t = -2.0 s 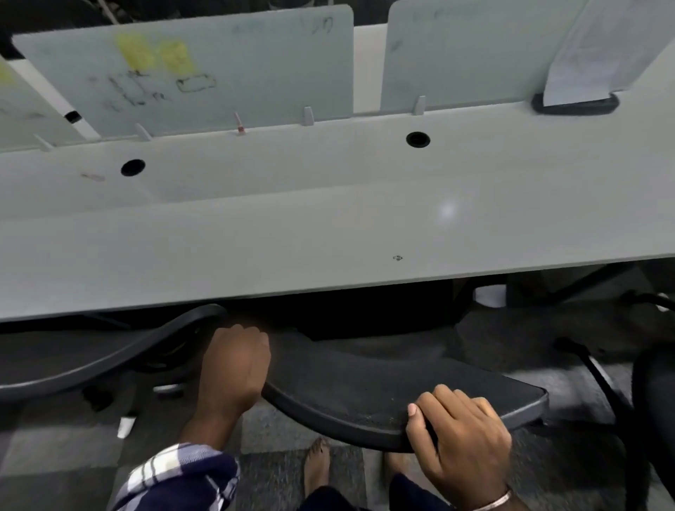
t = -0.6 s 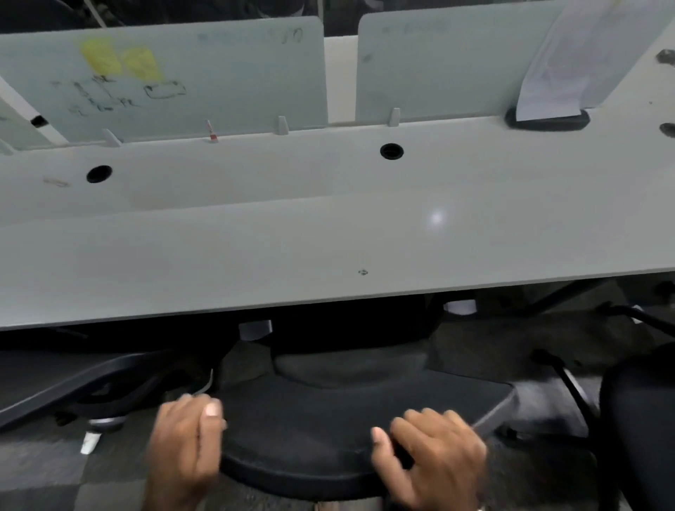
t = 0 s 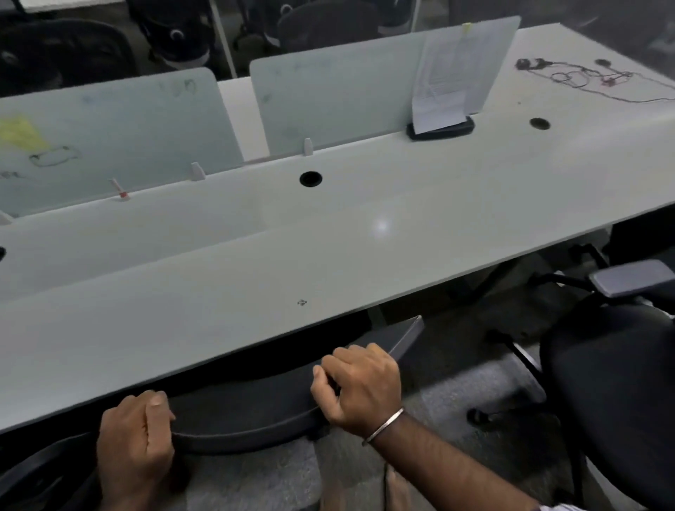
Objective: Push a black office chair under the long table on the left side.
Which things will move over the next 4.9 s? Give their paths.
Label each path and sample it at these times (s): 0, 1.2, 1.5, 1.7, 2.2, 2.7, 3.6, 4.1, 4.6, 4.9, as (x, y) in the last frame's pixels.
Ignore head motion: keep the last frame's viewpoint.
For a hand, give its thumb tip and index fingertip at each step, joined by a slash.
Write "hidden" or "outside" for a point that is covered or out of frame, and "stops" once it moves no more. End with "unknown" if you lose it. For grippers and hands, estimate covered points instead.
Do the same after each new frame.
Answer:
black mesh-back office chair: (269, 406) (454, 431) stops
black mesh-back office chair: (622, 379) (622, 379) (622, 379) (622, 379) (622, 379) (622, 379) outside outside outside outside
left hand: (147, 391)/(166, 416) (434, 425)/(433, 386) (579, 457)/(582, 421) (653, 475)/(662, 441) outside outside outside outside outside outside
right hand: (318, 364)/(337, 382) (548, 451)/(565, 397) outside outside outside outside outside outside outside outside

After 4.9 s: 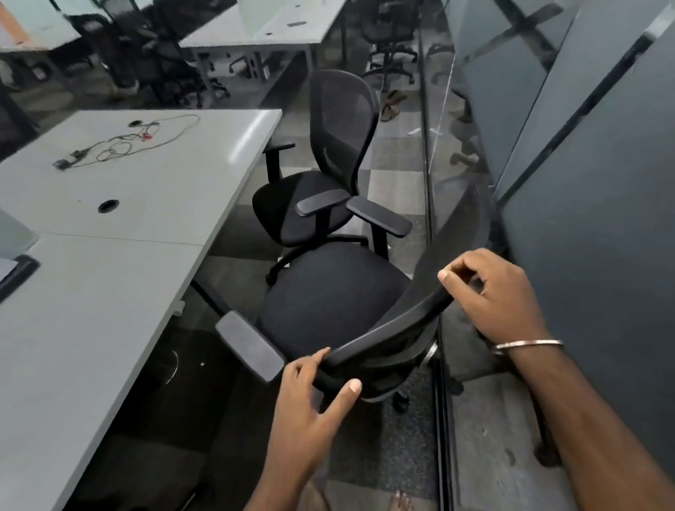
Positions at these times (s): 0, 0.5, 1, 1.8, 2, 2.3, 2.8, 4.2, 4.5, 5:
black mesh-back office chair: (364, 316) (349, 325) (303, 363) (295, 411) (288, 438) (286, 476) outside (268, 426) (251, 402) (248, 378)
left hand: (359, 389)/(335, 347) (292, 385)/(274, 378) (182, 447)/(172, 435) outside outside outside outside outside (119, 491)/(135, 472) (75, 430)/(91, 421)
right hand: (442, 268)/(449, 278) (380, 287)/(401, 316) (305, 386)/(338, 388) (293, 499)/outside outside outside outside (281, 437)/(322, 440) (261, 351)/(298, 349) (239, 300)/(269, 290)

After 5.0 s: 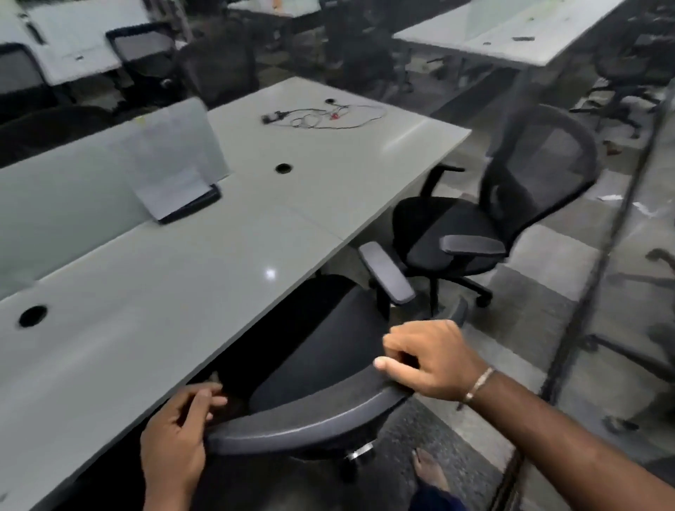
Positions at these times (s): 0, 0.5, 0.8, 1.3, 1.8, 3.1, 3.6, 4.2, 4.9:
black mesh-back office chair: (322, 385) (372, 361) (387, 375) (329, 356) (272, 318) (254, 323) (295, 355) (278, 360) (261, 366)
left hand: (205, 387)/(218, 388) (185, 441)/(214, 432) (206, 509)/(239, 491) (128, 489)/(153, 484) (112, 418)/(129, 409) (71, 391)/(96, 405) (98, 454)/(114, 449) (100, 477)/(52, 439) (114, 472)/(88, 421)
right hand: (378, 353)/(409, 357) (421, 310)/(443, 322) (433, 308)/(454, 318) (344, 267)/(363, 278) (292, 228)/(308, 239) (281, 226)/(299, 244) (320, 264)/(341, 277) (294, 277)/(318, 289) (297, 267)/(315, 282)

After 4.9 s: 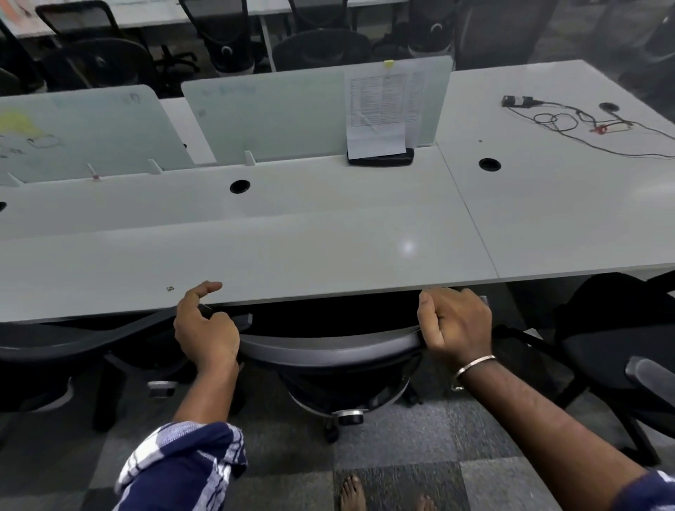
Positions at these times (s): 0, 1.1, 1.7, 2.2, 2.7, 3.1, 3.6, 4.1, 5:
black mesh-back office chair: (337, 358) (523, 354) stops
black mesh-back office chair: (624, 337) (624, 337) (624, 337) outside outside outside outside outside outside
left hand: (215, 335)/(222, 291) (628, 436)/(633, 394) outside outside outside outside outside outside outside
right hand: (432, 293)/(439, 320) outside outside outside outside outside outside outside outside

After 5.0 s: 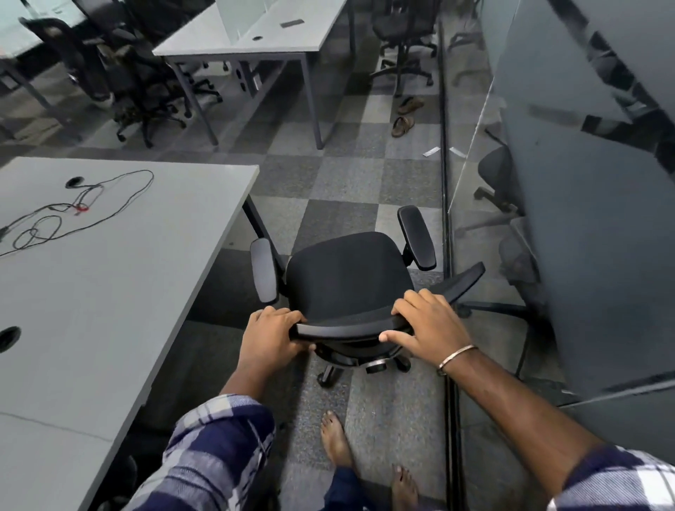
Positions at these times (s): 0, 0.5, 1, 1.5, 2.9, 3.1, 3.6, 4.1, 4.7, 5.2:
black mesh-back office chair: (359, 306) (369, 338) (370, 321) (351, 284) (297, 291) (289, 299) (275, 309) (252, 325) (241, 317) (236, 321)
left hand: (316, 348)/(302, 329) (314, 407)/(306, 374) (341, 368)/(329, 344) (337, 321)/(328, 303) (318, 306)/(308, 296) (303, 313)/(296, 304) (276, 338)/(265, 317) (195, 368)/(190, 348) (176, 347)/(164, 332) (179, 347)/(169, 328)
right hand: (379, 332)/(401, 320) (397, 343)/(421, 361) (417, 289)/(432, 304) (396, 239)/(408, 247) (320, 213)/(333, 211) (309, 218)/(323, 215) (287, 228)/(301, 226) (240, 259)/(254, 257) (205, 221)/(216, 224) (208, 224)/(224, 224)

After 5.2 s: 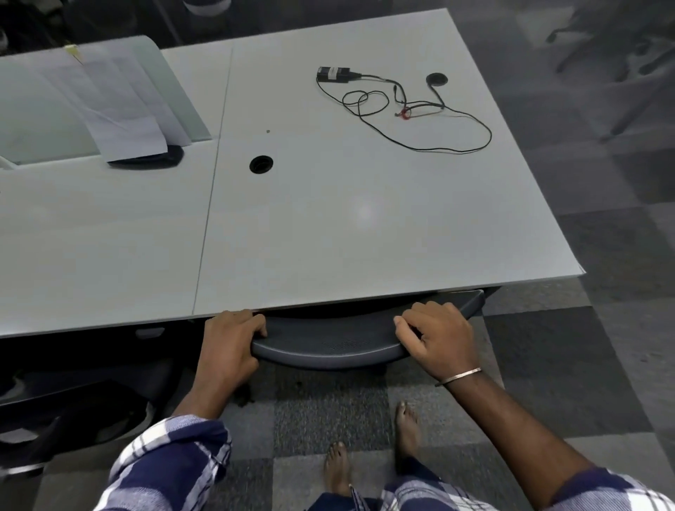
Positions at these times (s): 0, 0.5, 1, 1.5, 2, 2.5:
black mesh-back office chair: (348, 337) (370, 370) (377, 361) (393, 338) (416, 331) (416, 348)
left hand: (242, 367)/(258, 344) (262, 417)/(274, 391) (273, 395)/(291, 370) (293, 363)/(308, 340) (316, 351)/(331, 330) (309, 378)/(326, 357)
right hand: (405, 316)/(417, 335) (428, 358)/(452, 382) (451, 338)/(469, 362) (473, 298)/(483, 319) (489, 296)/(498, 312) (482, 312)/(505, 341)

